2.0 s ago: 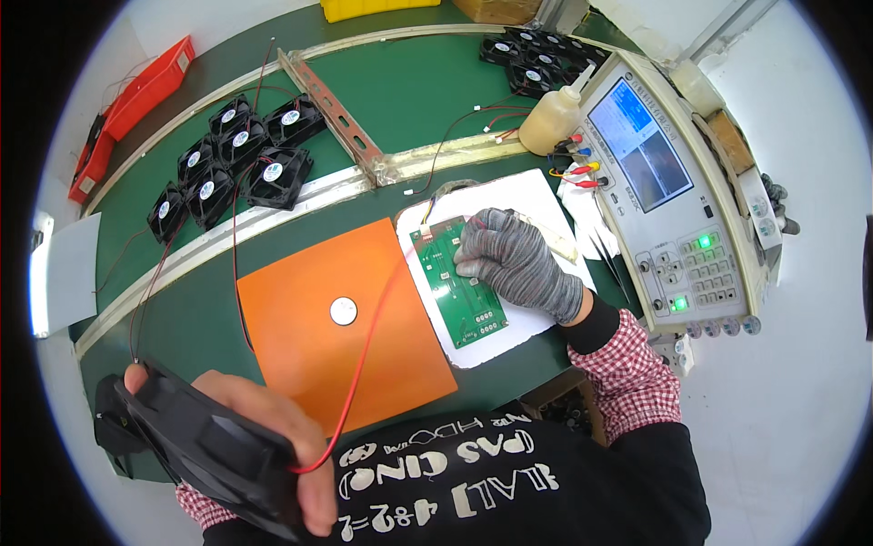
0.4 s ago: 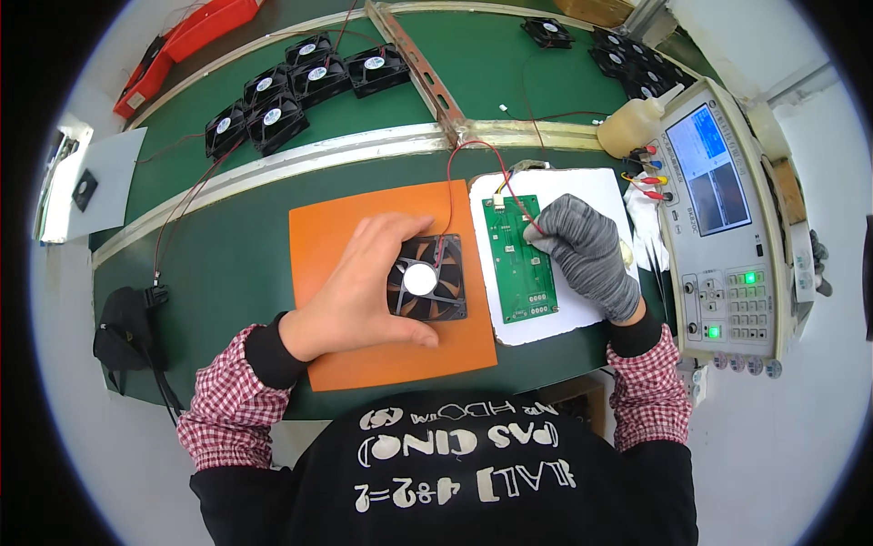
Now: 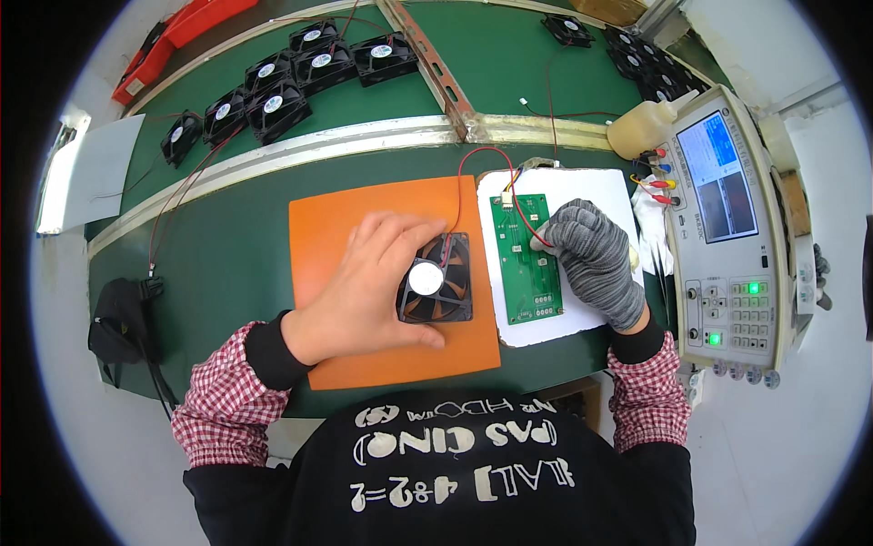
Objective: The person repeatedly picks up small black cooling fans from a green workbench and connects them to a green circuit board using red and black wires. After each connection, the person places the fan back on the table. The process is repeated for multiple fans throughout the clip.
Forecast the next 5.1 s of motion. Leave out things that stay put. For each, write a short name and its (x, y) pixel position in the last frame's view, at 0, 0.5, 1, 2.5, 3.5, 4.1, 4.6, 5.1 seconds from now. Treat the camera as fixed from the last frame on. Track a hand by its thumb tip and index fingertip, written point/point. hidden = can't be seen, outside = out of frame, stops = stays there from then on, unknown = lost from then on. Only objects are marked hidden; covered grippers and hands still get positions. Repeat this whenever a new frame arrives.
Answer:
black cooling fan: (434, 278) (439, 325) (425, 264) (568, 21) stops
black cooling fan: (383, 57) (383, 57) (383, 57) (421, 271) (399, 382) (583, 50) stops
black cooling fan: (278, 111) (278, 111) (278, 111) (278, 111) (278, 111) (331, 86) (354, 117) (521, 377)
left hand: (433, 339)/(446, 226) (424, 397)/(448, 257) (404, 368)/(430, 181) (426, 328)/(446, 226) (424, 448)/(396, 287) (356, 106)/(344, 82) (341, 131)/(347, 121) (439, 378)/(433, 380)
right hand: (552, 252)/(539, 241) (542, 252)/(537, 239) (540, 247)/(534, 239) (535, 245)/(540, 231) (528, 256)/(539, 244) (570, 219)/(589, 189) (554, 222)/(555, 202) (501, 289)/(476, 255)

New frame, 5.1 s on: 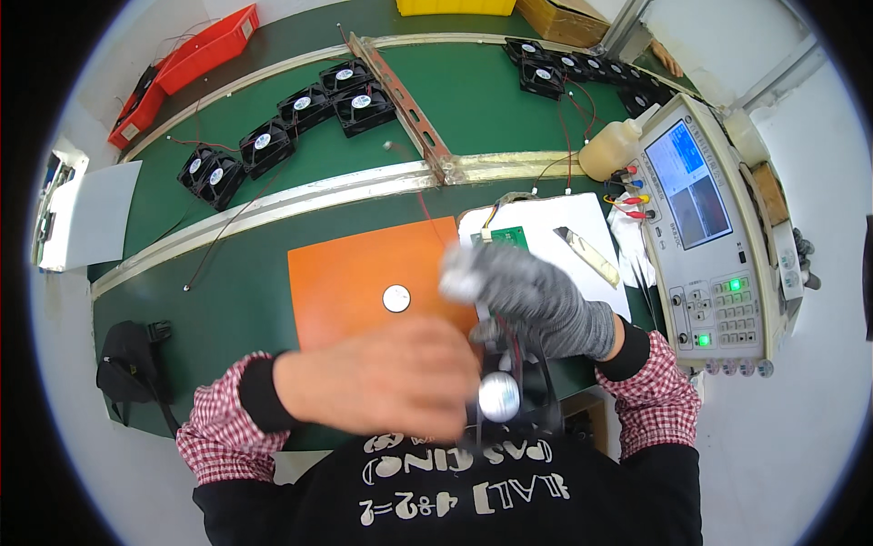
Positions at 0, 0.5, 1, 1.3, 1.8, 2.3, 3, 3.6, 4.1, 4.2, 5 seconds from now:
black cooling fan: (507, 393) (413, 284) (425, 297) (429, 298) (418, 396) (492, 95) (557, 58) stops
black cooling fan: (364, 108) (364, 108) (364, 108) (364, 108) (364, 108) (364, 108) (279, 171) (418, 304) (400, 389) (334, 386) (546, 60)
black cooling fan: (345, 78) (345, 78) (345, 78) (345, 78) (345, 78) (345, 78) (345, 78) (345, 78) (345, 78) (345, 78) (436, 161)
left hand: (435, 401)/(430, 403) (349, 300)/(358, 292) (433, 353)/(416, 248) (422, 345)/(422, 252) (353, 387)/(341, 315) (427, 131)/(430, 79) (275, 242)/(275, 234) (418, 349)/(419, 259) (390, 429)/(345, 292) (225, 345)/(358, 328) (431, 204)/(435, 133)
right hand: (487, 317)/(459, 288) (523, 264)/(521, 255) (525, 273)/(519, 266) (526, 288)/(509, 279) (515, 276)/(508, 271) (536, 265)/(533, 251) (525, 270)/(516, 245) (518, 277)/(510, 267) (516, 278)/(511, 271) (515, 278)/(509, 271) (531, 267)/(530, 233)

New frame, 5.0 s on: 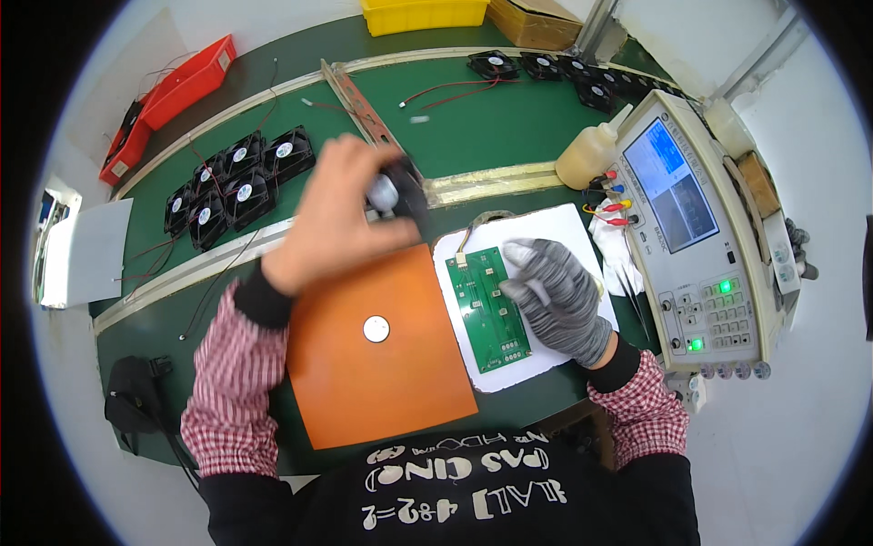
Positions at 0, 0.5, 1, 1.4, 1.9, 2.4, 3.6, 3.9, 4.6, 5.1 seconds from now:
black cooling fan: (394, 194) (253, 258) (396, 343) (364, 432) (479, 210) (470, 83) (470, 83) (470, 83) (470, 83) hidden
black cooling fan: (288, 154) (288, 154) (288, 154) (288, 154) (288, 154) (442, 237) (382, 337) (367, 444) (449, 117) (509, 88)
black cooling fan: (250, 197) (250, 197) (250, 197) (250, 197) (250, 197) (250, 197) (250, 197) (250, 197) (377, 346) (478, 432)
left hand: (398, 235)/(394, 163) (293, 281)/(240, 210) (414, 389)/(400, 288) (376, 477)/(343, 348) (447, 251)/(463, 148) (444, 272)/(430, 171) (405, 376)/(384, 281) (371, 469)/(377, 345) (389, 187)/(378, 137) (417, 429)/(413, 427)
right hand: (503, 290)/(496, 257) (503, 281)/(501, 269) (494, 301)/(497, 286) (492, 302)/(497, 290) (494, 295)/(500, 285) (484, 327)/(474, 267) (508, 303)/(483, 294) (496, 298)/(487, 287) (509, 279)/(508, 268) (475, 350)/(440, 325)

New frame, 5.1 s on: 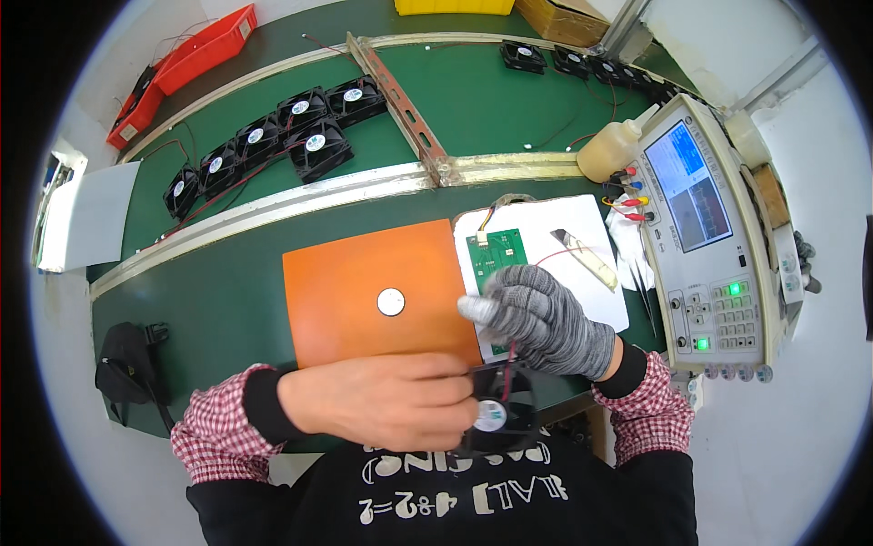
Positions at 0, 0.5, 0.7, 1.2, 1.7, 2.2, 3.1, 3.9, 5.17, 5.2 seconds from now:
black cooling fan: (496, 409) (405, 282) (458, 359) (417, 306) (430, 323) (333, 407) (529, 56) stops
black cooling fan: (321, 149) (321, 149) (321, 149) (321, 149) (321, 149) (321, 149) (505, 384) (414, 297) (468, 287) (483, 244)
left hand: (431, 403)/(428, 400) (355, 329)/(364, 322) (379, 364)/(391, 364) (352, 297)/(360, 297) (429, 373)/(432, 291) (359, 423)/(406, 436) (426, 379)/(429, 384) (402, 343)/(400, 250) (456, 347)/(408, 235) (472, 307)/(455, 171)
right hand: (497, 329)/(470, 297) (514, 293)/(487, 268) (514, 313)/(485, 285) (513, 281)/(520, 265) (512, 287)/(521, 273) (510, 289)/(522, 276) (496, 325)/(468, 285) (524, 276)/(521, 264) (515, 280)/(513, 272) (517, 281)/(514, 272)

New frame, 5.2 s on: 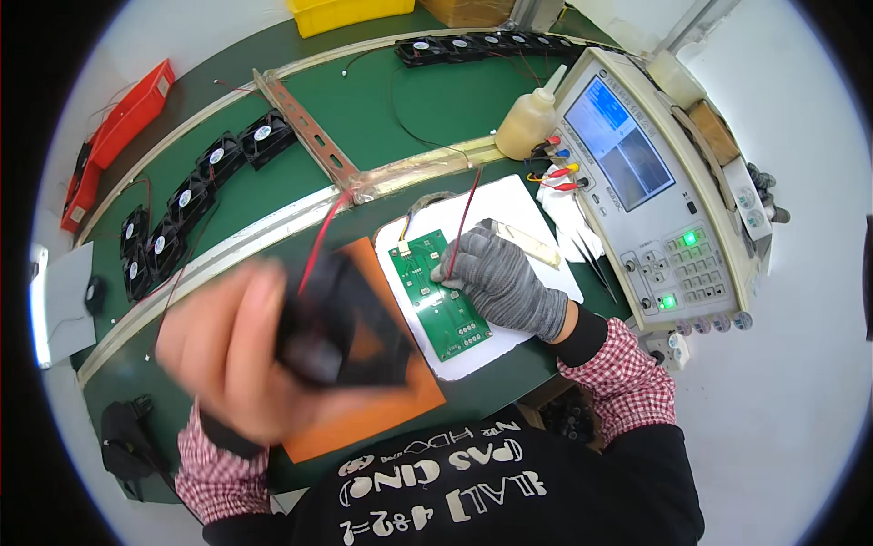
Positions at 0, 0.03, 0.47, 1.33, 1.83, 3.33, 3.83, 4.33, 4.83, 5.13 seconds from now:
black cooling fan: (341, 332) (352, 279) (379, 53) stops
black cooling fan: (267, 138) (267, 138) (275, 148) (344, 342) (337, 510) (451, 72) stops
black cooling fan: (221, 158) (221, 158) (221, 158) (221, 158) (221, 158) (154, 316) (337, 343) (334, 459) (250, 524) (360, 294)
left hand: (372, 382)/(259, 304) (380, 336)/(291, 221) (289, 169)/(261, 133) (367, 388)/(339, 294) outside/(331, 405) (155, 304)/(86, 296) (343, 353)/(318, 299) (364, 494)/(329, 403) (145, 422)/(358, 514) (366, 320)/(325, 200)
right hand: (442, 285)/(436, 277) (443, 285)/(438, 277) (461, 268)/(461, 231) (444, 281)/(448, 271) (440, 286)/(445, 276) (474, 442)/(455, 436) (441, 280)/(426, 266) (442, 286)/(430, 278) (444, 286)/(437, 282) (447, 283)/(443, 273)

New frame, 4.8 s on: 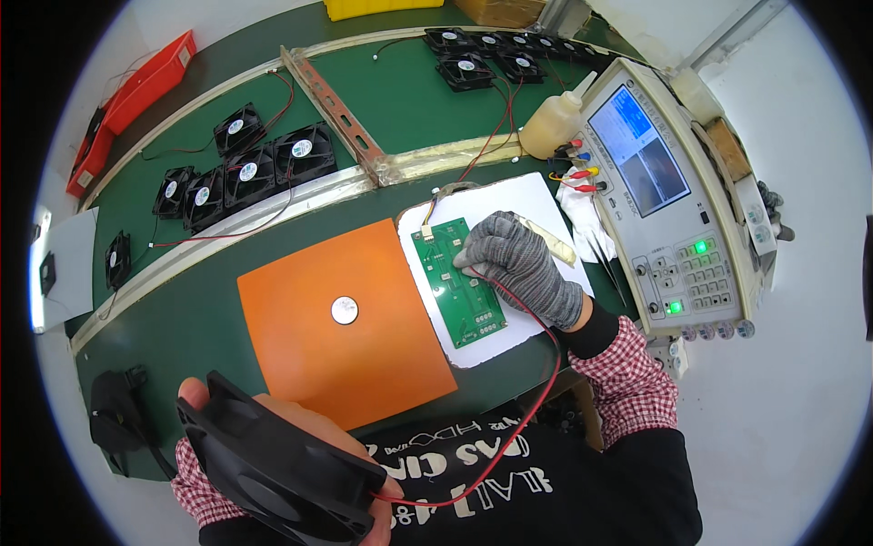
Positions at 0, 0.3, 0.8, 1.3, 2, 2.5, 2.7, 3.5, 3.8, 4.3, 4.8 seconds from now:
black cooling fan: (280, 467) (406, 254) (482, 69) stops
black cooling fan: (304, 153) (304, 153) (399, 184) (220, 218) (375, 393) (268, 434) (321, 388) (431, 61) stops
black cooling fan: (251, 175) (251, 175) (251, 175) (251, 175) (251, 175) (251, 175) (251, 175) (258, 219) (261, 236) (347, 302) (338, 497)
left hand: (153, 358)/(372, 481) (405, 285)/(390, 160) (412, 233)/(385, 125) (186, 203)/(202, 188) (372, 436)/(338, 350) (285, 451)/(346, 466) (367, 431)/(381, 353) (398, 433)/(447, 434) (259, 268)/(285, 228) (368, 346)/(337, 248) outside/(360, 397)
right hand: (469, 272)/(463, 266) (473, 269)/(471, 258) (463, 306)/(448, 239) (477, 315)/(464, 304) (463, 271)/(455, 257) (460, 271)/(459, 262) (467, 273)/(468, 260) (449, 331)/(417, 304) (481, 269)/(477, 253) (471, 275)/(473, 259) (467, 273)/(469, 261)

